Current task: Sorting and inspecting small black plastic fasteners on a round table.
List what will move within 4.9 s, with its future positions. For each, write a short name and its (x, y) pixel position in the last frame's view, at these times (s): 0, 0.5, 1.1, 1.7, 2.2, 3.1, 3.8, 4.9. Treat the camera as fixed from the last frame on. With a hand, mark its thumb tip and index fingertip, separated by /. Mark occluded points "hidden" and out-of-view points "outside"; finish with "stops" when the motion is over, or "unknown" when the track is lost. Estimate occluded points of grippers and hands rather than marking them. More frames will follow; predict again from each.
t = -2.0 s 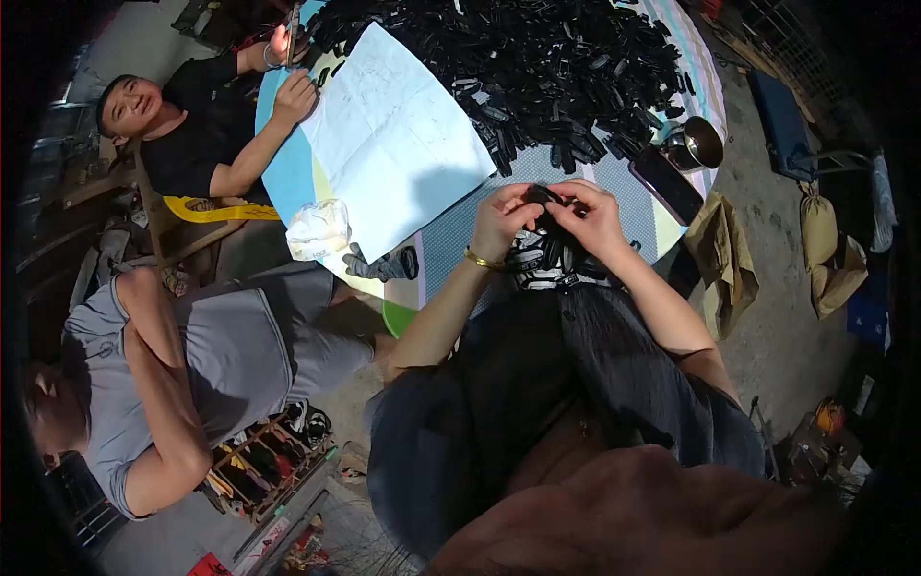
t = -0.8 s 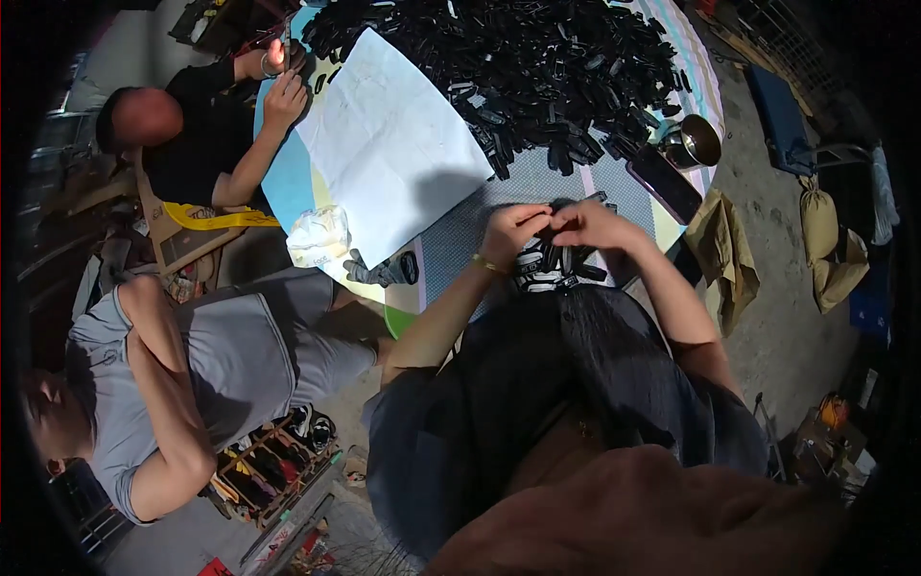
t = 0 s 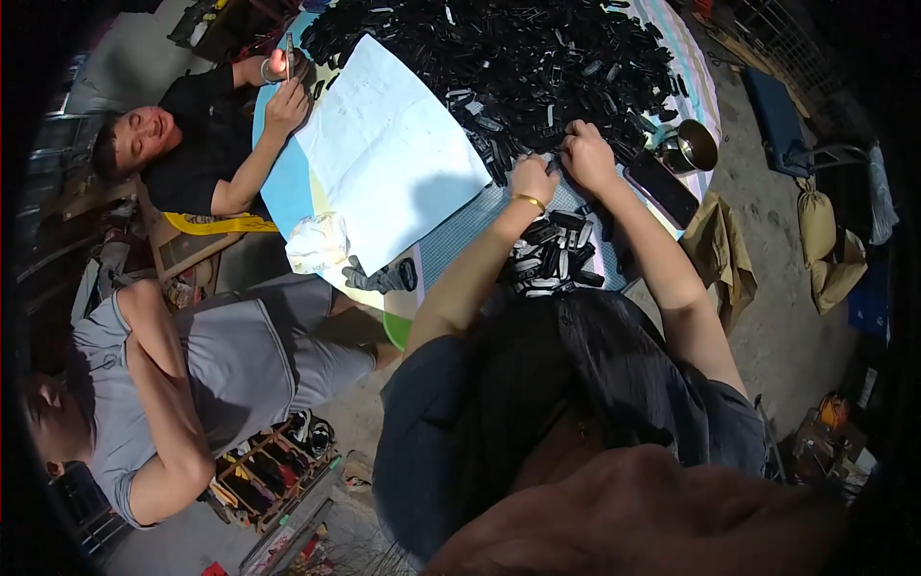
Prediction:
small black plastic fastener: (551, 164) (549, 184) (555, 193) (547, 199) (547, 195) (543, 206) (542, 210) (521, 197)
left hand: (552, 175)/(540, 167) (547, 198)/(540, 177) (560, 209)/(553, 179) (539, 205)/(538, 187) (533, 192)/(538, 179) (528, 199)/(534, 188) (532, 200)/(544, 190) (518, 194)/(528, 184)
right hand: (567, 152)/(567, 149) (568, 167)/(563, 150) (567, 193)/(561, 194) (561, 198)/(551, 197) (557, 206)/(555, 190) (569, 199)/(569, 203) (565, 197)/(567, 188) (551, 109)/(555, 89)

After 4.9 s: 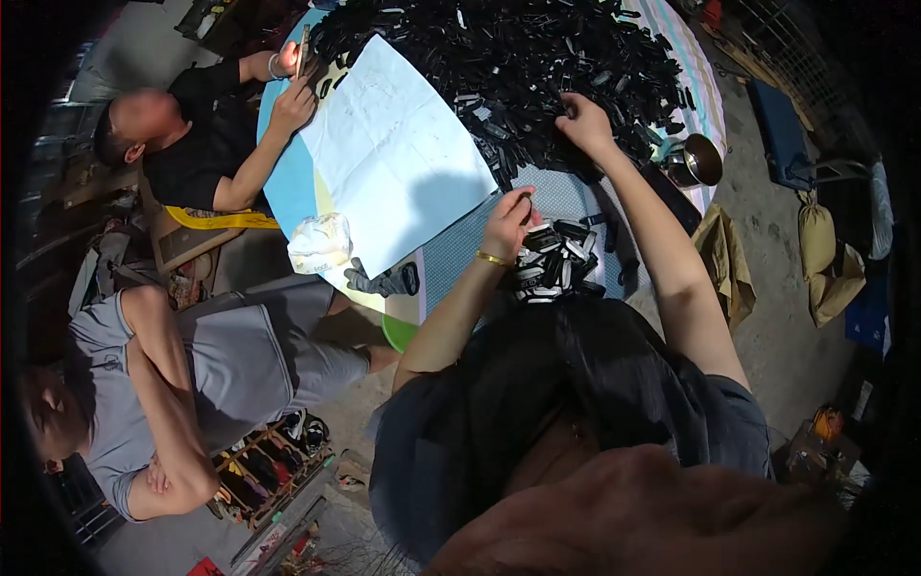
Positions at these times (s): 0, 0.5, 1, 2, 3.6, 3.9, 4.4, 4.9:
small black plastic fastener: (525, 206) (543, 197) (544, 209) hidden hidden hidden hidden hidden
small black plastic fastener: hidden hidden hidden hidden (559, 214) (561, 213) (565, 229) (564, 237)
left hand: (522, 202)/(533, 193) (534, 206)/(532, 184) (537, 213)/(538, 195) (566, 254)/(571, 240) (556, 223)/(555, 203) (557, 223)/(558, 204) (554, 224)/(565, 218) (554, 249)/(555, 233)
right hand: (558, 118)/(563, 98) (565, 199)/(554, 192) (559, 216)/(551, 208) (597, 135)/(596, 126) (573, 217)/(565, 212) (569, 220)/(567, 211) (553, 242)/(555, 236) (566, 176)/(564, 163)

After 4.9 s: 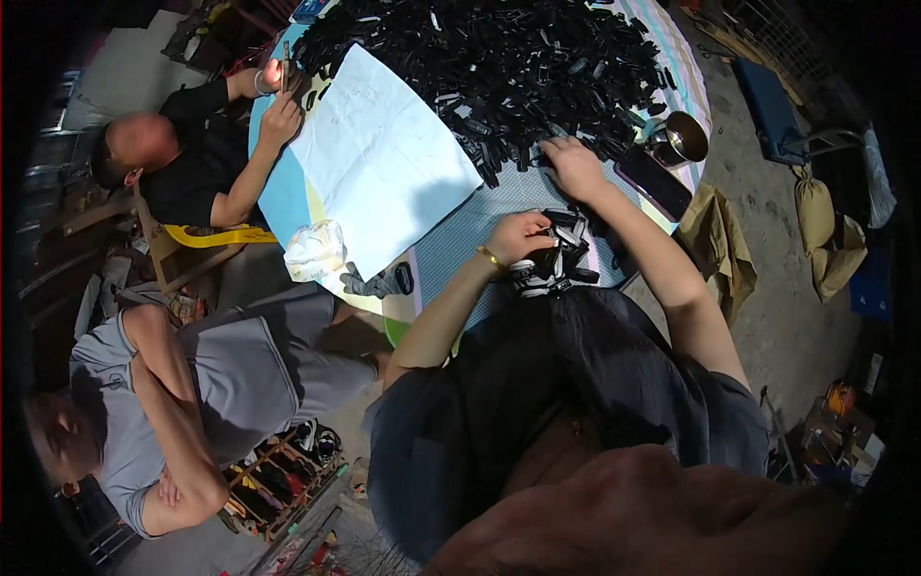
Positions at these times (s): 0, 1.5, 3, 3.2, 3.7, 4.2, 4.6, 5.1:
small black plastic fastener: hidden (534, 197) (538, 226) hidden hidden hidden hidden hidden
small black plastic fastener: hidden hidden hidden hidden hidden hidden (522, 152) (534, 177)
left hand: (543, 238)/(543, 223) (516, 194)/(522, 186) (528, 232)/(527, 218) (504, 205)/(494, 193) (509, 189)/(466, 161) (525, 164)/(513, 139) (524, 163)/(516, 148) (545, 191)/(538, 163)
right hand: (550, 165)/(546, 152) (554, 201)/(544, 184) (537, 176)/(526, 164) (507, 174)/(490, 156) (523, 141)/(513, 123) (526, 106)/(521, 95) (587, 144)/(580, 131) (555, 185)/(547, 183)

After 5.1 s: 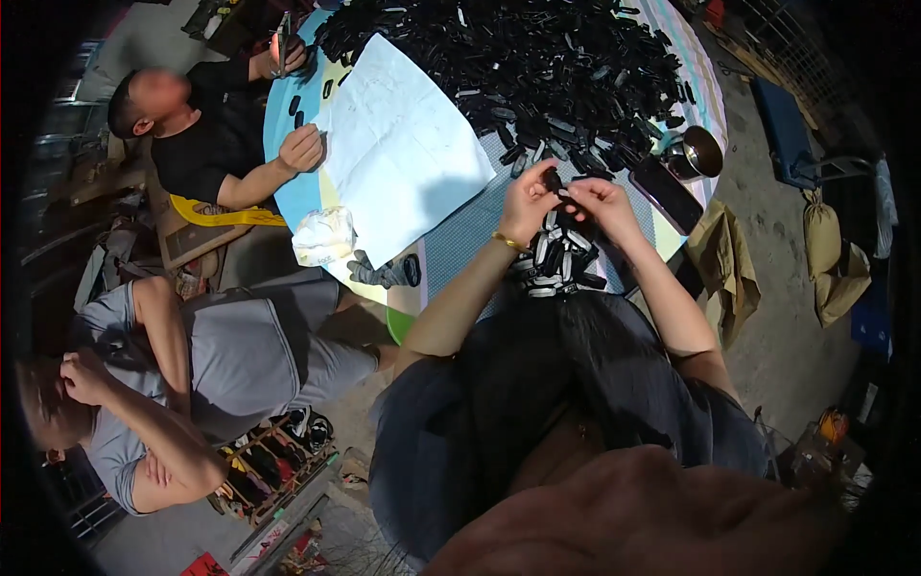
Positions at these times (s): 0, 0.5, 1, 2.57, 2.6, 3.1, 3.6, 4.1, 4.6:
small black plastic fastener: (551, 180) (555, 195) (558, 203) hidden hidden hidden hidden hidden hidden
small black plastic fastener: hidden hidden hidden (551, 179) (551, 183) (551, 194) (552, 207) hidden hidden
left hand: (561, 194)/(556, 166) (554, 209)/(554, 184) (543, 204)/(544, 187) (540, 190)/(540, 170) (541, 193)/(542, 173) (545, 200)/(546, 184) (534, 198)/(545, 191) (555, 199)/(544, 184) (550, 181)/(543, 163)
right hand: (571, 189)/(564, 186) (569, 197)/(559, 194) (559, 209)/(562, 196) (563, 187)/(555, 176) (562, 190)/(555, 179) (558, 202)/(557, 192) (543, 223)/(544, 222) (563, 118)/(561, 104) (571, 172)/(570, 160)

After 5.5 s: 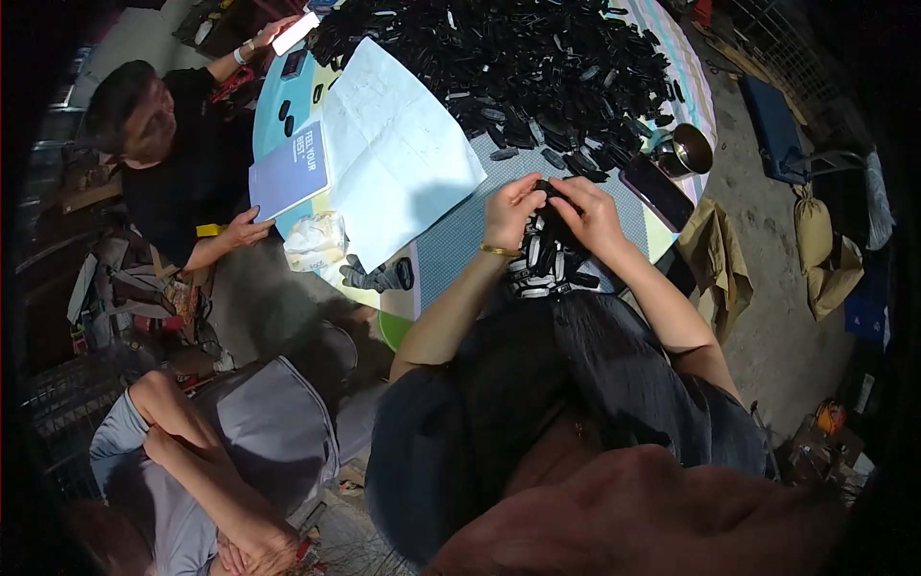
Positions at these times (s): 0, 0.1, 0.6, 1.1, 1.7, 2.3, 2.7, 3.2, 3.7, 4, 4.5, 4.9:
small black plastic fastener: hidden hidden hidden hidden (524, 169) (553, 187) (559, 188) (554, 188) (553, 188) (550, 188) (555, 203) hidden
left hand: (540, 197)/(537, 176) (539, 194)/(537, 176) (534, 198)/(546, 190) (533, 195)/(529, 181) (528, 179)/(519, 163) (547, 199)/(551, 177) (553, 203)/(553, 178) (543, 195)/(543, 175) (547, 195)/(545, 176) (547, 192)/(543, 171) (542, 195)/(555, 185) (533, 190)/(536, 183)
right hand: (555, 203)/(553, 183) (552, 205)/(552, 186) (542, 220)/(543, 207) (558, 127)/(560, 116) (577, 137)/(575, 128) (570, 203)/(560, 181) (565, 200)/(562, 181) (564, 204)/(562, 183) (560, 205)/(560, 184) (556, 206)/(557, 182) (546, 220)/(546, 218) (565, 182)/(553, 171)

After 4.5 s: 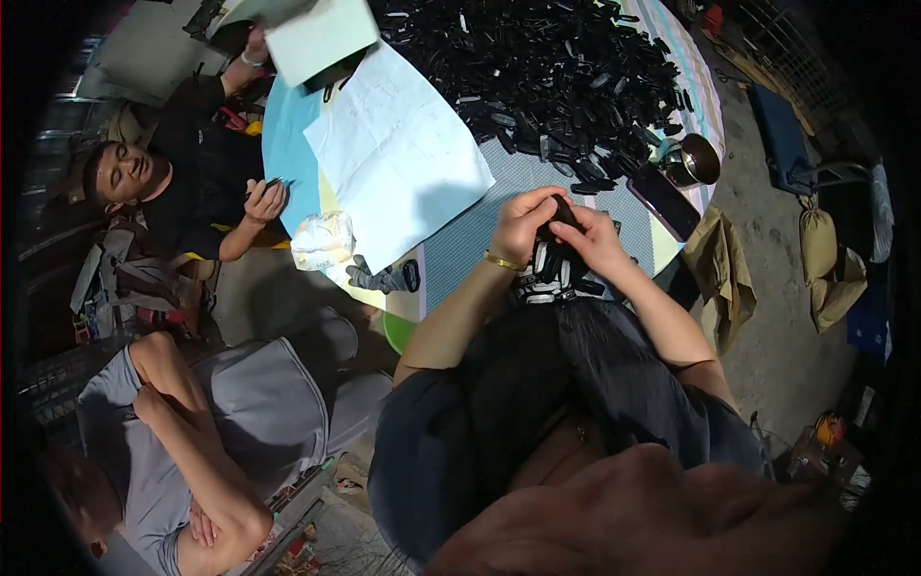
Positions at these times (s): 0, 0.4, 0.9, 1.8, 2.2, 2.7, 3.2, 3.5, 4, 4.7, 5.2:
small black plastic fastener: hidden hidden hidden (569, 193) (569, 207) (571, 216) (559, 226) (552, 217) hidden hidden hidden
left hand: (550, 203)/(563, 193) (542, 197)/(545, 190) (550, 168)/(538, 158) (568, 202)/(572, 183) (564, 222)/(568, 200) (560, 220)/(564, 202) (548, 217)/(558, 212) (549, 225)/(544, 221) (533, 163)/(535, 157) (560, 207)/(563, 187) (550, 212)/(551, 193)
right hand: (553, 227)/(553, 225) (573, 190)/(562, 178) (568, 131)/(566, 127) (601, 210)/(601, 185) (584, 204)/(576, 197) (572, 223)/(574, 216) (560, 241)/(565, 238) (566, 134)/(561, 121) (560, 113)/(558, 109) (570, 203)/(569, 191) (568, 216)/(568, 201)

